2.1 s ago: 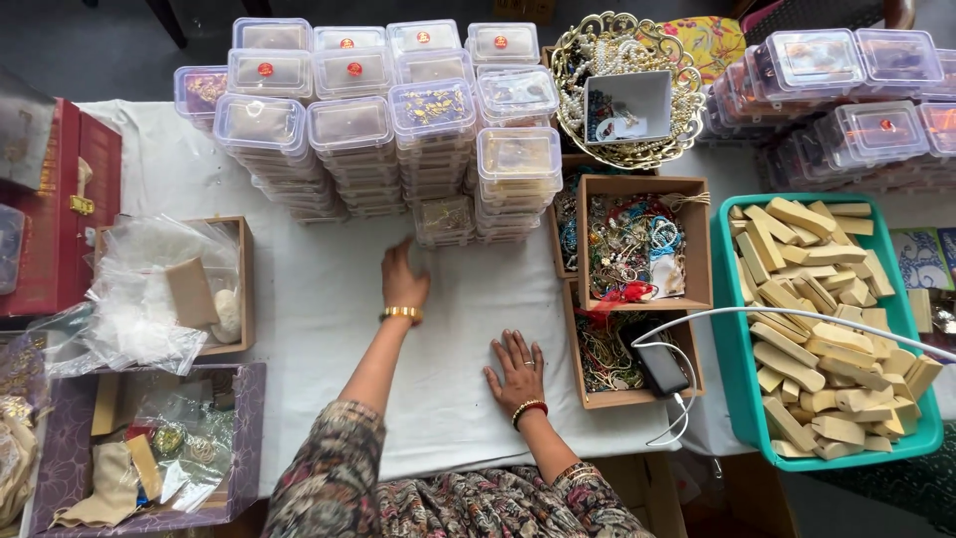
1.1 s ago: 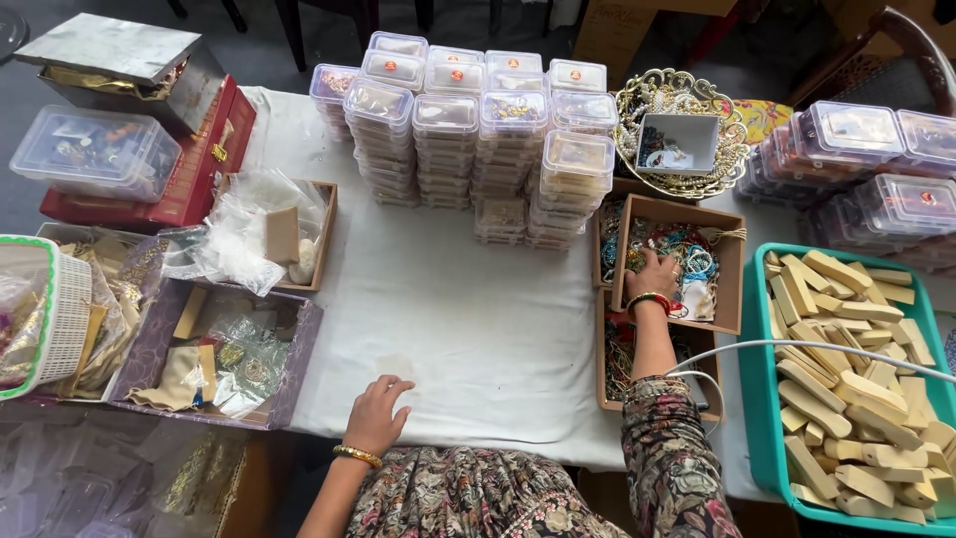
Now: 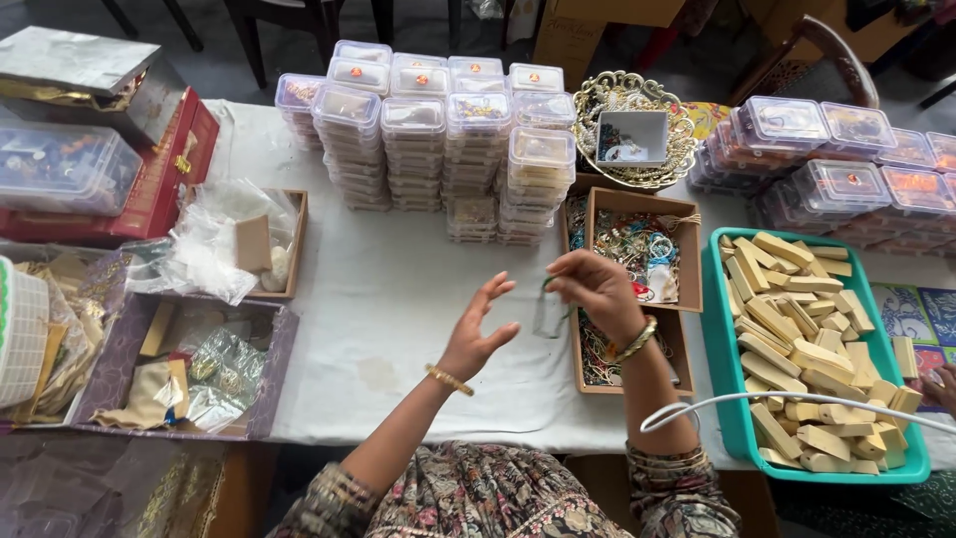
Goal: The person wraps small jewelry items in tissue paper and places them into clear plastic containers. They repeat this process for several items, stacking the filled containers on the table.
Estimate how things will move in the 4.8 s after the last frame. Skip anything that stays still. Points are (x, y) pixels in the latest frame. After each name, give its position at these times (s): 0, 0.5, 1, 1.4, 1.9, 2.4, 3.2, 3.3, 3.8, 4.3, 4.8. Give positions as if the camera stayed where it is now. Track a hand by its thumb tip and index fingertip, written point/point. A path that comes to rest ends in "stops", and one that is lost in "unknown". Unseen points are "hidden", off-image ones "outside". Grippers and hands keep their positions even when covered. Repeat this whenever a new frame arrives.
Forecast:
green bead necklace: (550, 303) (444, 327) (445, 347) (444, 343) (453, 358) (445, 359) (415, 359) (416, 355) (424, 362) (451, 349) (478, 358)
small clear plastic bag: hidden hidden hidden hidden hidden hidden hidden hidden hidden (424, 327) (456, 357)
left hand: (518, 322)/(510, 283) (415, 314)/(428, 303) (424, 330)/(439, 341) (454, 355)/(456, 334) (463, 374)/(458, 364) (443, 366)/(442, 349) (395, 355)/(384, 333) (346, 329)/(331, 313) (231, 269)/(228, 274) (402, 323)/(400, 326) (464, 351)/(453, 350)
right hand: (558, 279)/(554, 270) (474, 358)/(470, 349) (463, 360)/(460, 349) (466, 356)/(460, 346) (459, 362)/(452, 341) (457, 361)/(455, 357) (419, 353)/(404, 340) (418, 352)/(405, 336) (428, 352)/(415, 343) (439, 345)/(434, 343) (461, 354)/(464, 362)

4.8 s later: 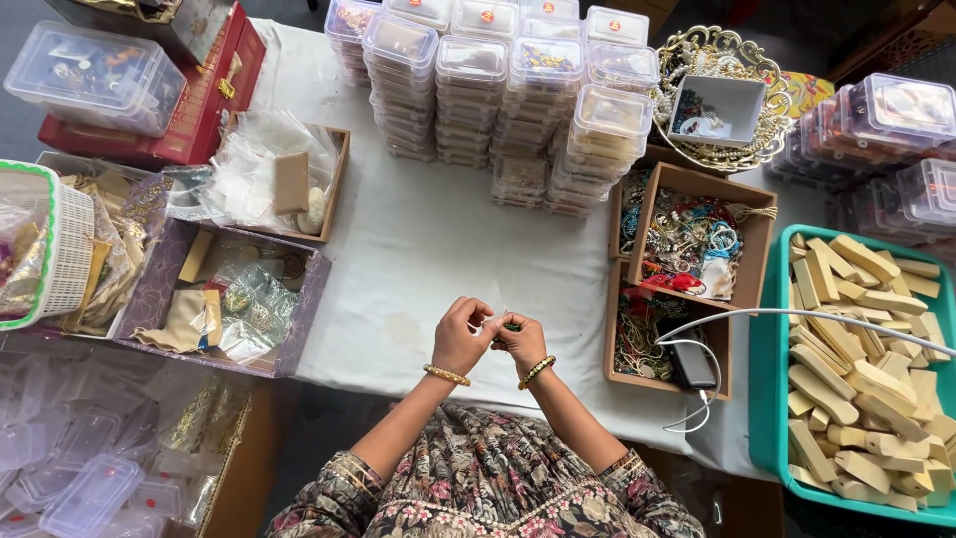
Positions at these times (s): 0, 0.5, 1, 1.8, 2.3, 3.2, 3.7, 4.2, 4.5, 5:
green bead necklace: (511, 326) (508, 335) (514, 332) (512, 324) (508, 331) (501, 334) (497, 333) (499, 334) (498, 328) (491, 332)
left hand: (500, 319)/(488, 316) (485, 323)/(482, 326) (483, 326)/(479, 328) (488, 321)/(485, 326) (484, 319)/(481, 326) (485, 327)/(482, 337) (481, 334)/(480, 345) (487, 331)/(486, 342) (486, 325)/(486, 340) (478, 321)/(480, 333)
right hand: (494, 320)/(496, 328) (487, 335)/(486, 335) (494, 333)/(492, 333) (506, 324)/(500, 312) (498, 338)/(494, 325) (493, 342)/(489, 326) (504, 340)/(490, 325) (501, 343)/(492, 321) (501, 336)/(493, 316) (487, 346)/(496, 311)

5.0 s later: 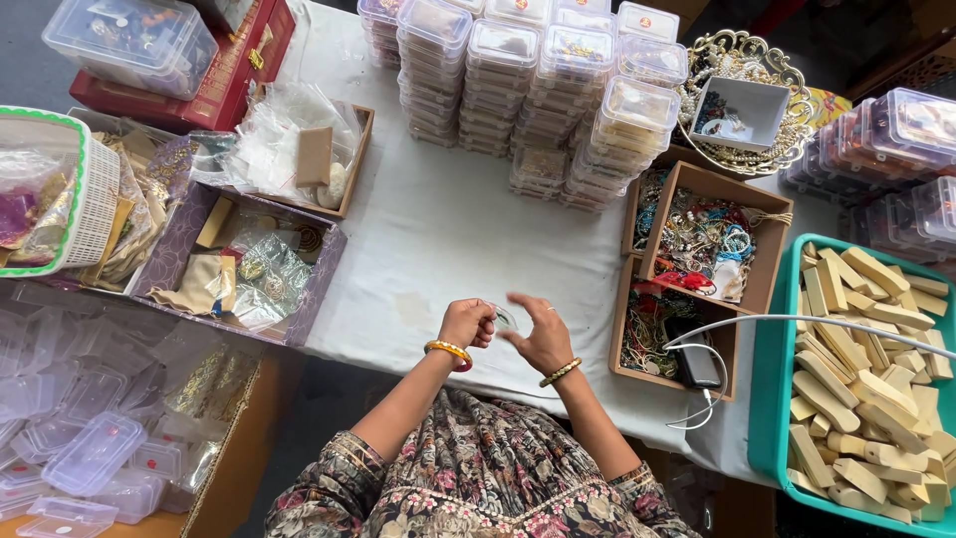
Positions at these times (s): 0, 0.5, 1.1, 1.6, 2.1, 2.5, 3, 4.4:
green bead necklace: (502, 320) (503, 323) (491, 328) (496, 325) (496, 316) (487, 311) (465, 310) (487, 301)
small clear plastic bag: (502, 318) (503, 316) (491, 314) (497, 319) (496, 315) (487, 311) (465, 310) (489, 300)
left hand: (490, 308)/(491, 320) (494, 301)/(496, 303) (485, 305)/(489, 300) (473, 309)/(491, 308) (486, 313)/(491, 299) (473, 309)/(472, 300) (452, 296)/(451, 294) (410, 312)/(424, 306)
right hand: (499, 332)/(510, 299) (514, 310)/(512, 306) (509, 308)/(506, 302) (519, 305)/(513, 306) (513, 304)/(508, 283) (483, 319)/(481, 302) (463, 315)/(460, 306) (492, 303)/(493, 293)

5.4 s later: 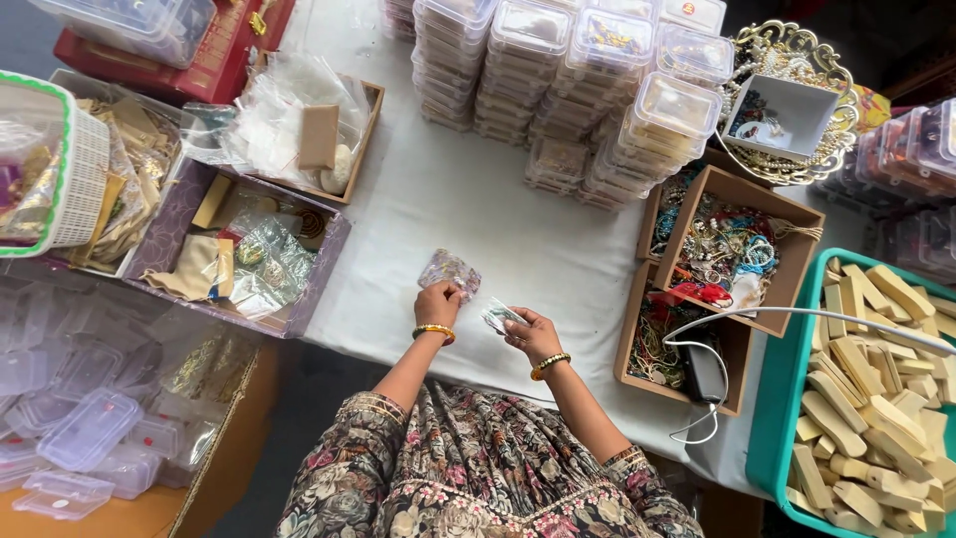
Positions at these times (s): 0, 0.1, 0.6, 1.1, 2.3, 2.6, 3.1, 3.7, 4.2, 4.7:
purple and gold patterned pouch: (450, 275) (452, 276) (451, 283) (454, 290) (506, 317) (499, 292) (491, 305) (480, 297) (461, 290) (443, 304)
left hand: (463, 294)/(457, 297) (462, 294)/(457, 296) (468, 297)/(465, 294) (471, 302)/(464, 305) (501, 297)/(495, 271) (487, 293)/(490, 288) (488, 295)/(488, 291) (467, 287)/(474, 286) (453, 294)/(454, 287) (415, 292)/(408, 281)
right hand: (507, 322)/(505, 312) (502, 315)/(500, 307) (489, 314)/(489, 304) (493, 309)/(490, 298) (511, 307)/(502, 285) (501, 302)/(508, 270) (500, 294)/(502, 292) (498, 281)/(511, 278) (469, 293)/(468, 280) (447, 304)/(448, 296)

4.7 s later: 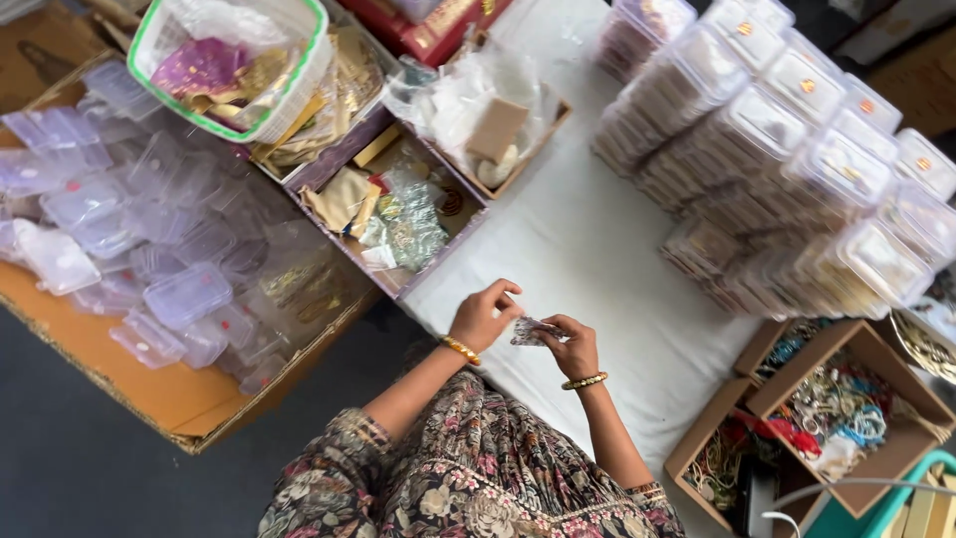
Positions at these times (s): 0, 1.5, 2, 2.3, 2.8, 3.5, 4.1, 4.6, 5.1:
purple and gold patterned pouch: (532, 330) (572, 341) (567, 349) (572, 346) (579, 382) (570, 385) (570, 364) (576, 366) (576, 373)
clear plastic container with hinged lid: hidden hidden (208, 262) (458, 222) (578, 324) (566, 342) (578, 349) (581, 355) (579, 359)
left hand: (518, 310)/(516, 297) (232, 271)/(218, 284) (208, 277)/(170, 272) (445, 252)/(428, 221) (553, 352)/(576, 306) (555, 320)/(539, 302) (556, 366)/(581, 337) (571, 355)/(565, 351) (574, 361)/(584, 353)
right hand: (536, 332)/(540, 325) (569, 335)/(577, 335) (565, 344)/(573, 343) (572, 341)/(577, 343) (580, 380)/(582, 374) (572, 389)/(577, 380) (577, 370)/(580, 361) (589, 362)/(593, 359) (582, 366)/(590, 368)

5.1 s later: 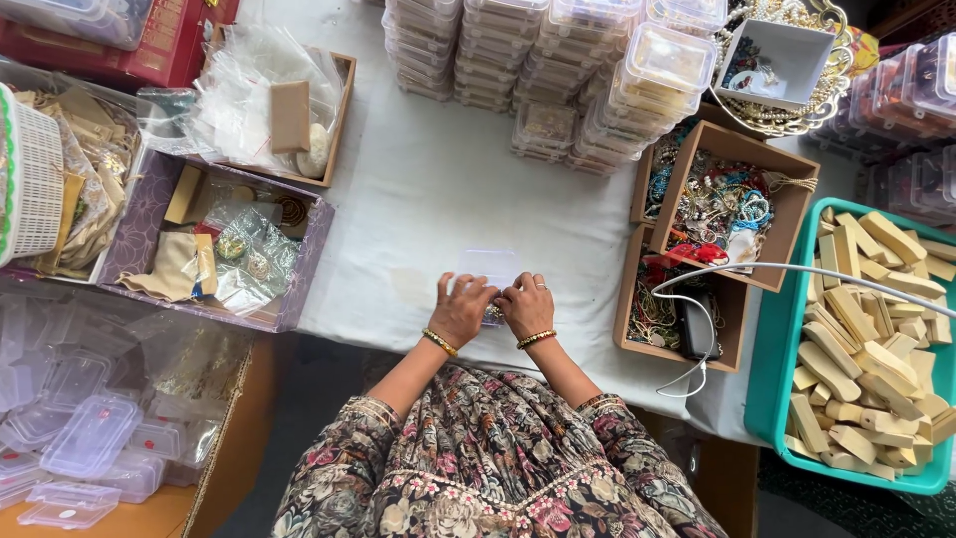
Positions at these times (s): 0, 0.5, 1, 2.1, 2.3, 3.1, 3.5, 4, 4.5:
purple and gold patterned pouch: (491, 309) (491, 311) (480, 316) (496, 281) (510, 202) hidden hidden hidden hidden
clear plastic container with hinged lid: (488, 296) (490, 298) (480, 313) (496, 281) (511, 203) (547, 116) (548, 112) (550, 120) (549, 124)
left hand: (483, 300)/(489, 288) (477, 309)/(491, 290) (454, 303)/(463, 297) (446, 312)/(421, 270) (431, 313)/(410, 271) (429, 320)/(421, 278) stops
right hand: (496, 300)/(504, 298) (500, 311)/(497, 303) (502, 299)/(506, 277) (505, 304)/(514, 273) (527, 230)/(530, 192) (510, 165)/(505, 139) (507, 156)/(500, 131) (517, 167)/(508, 148) (526, 187)/(522, 164)

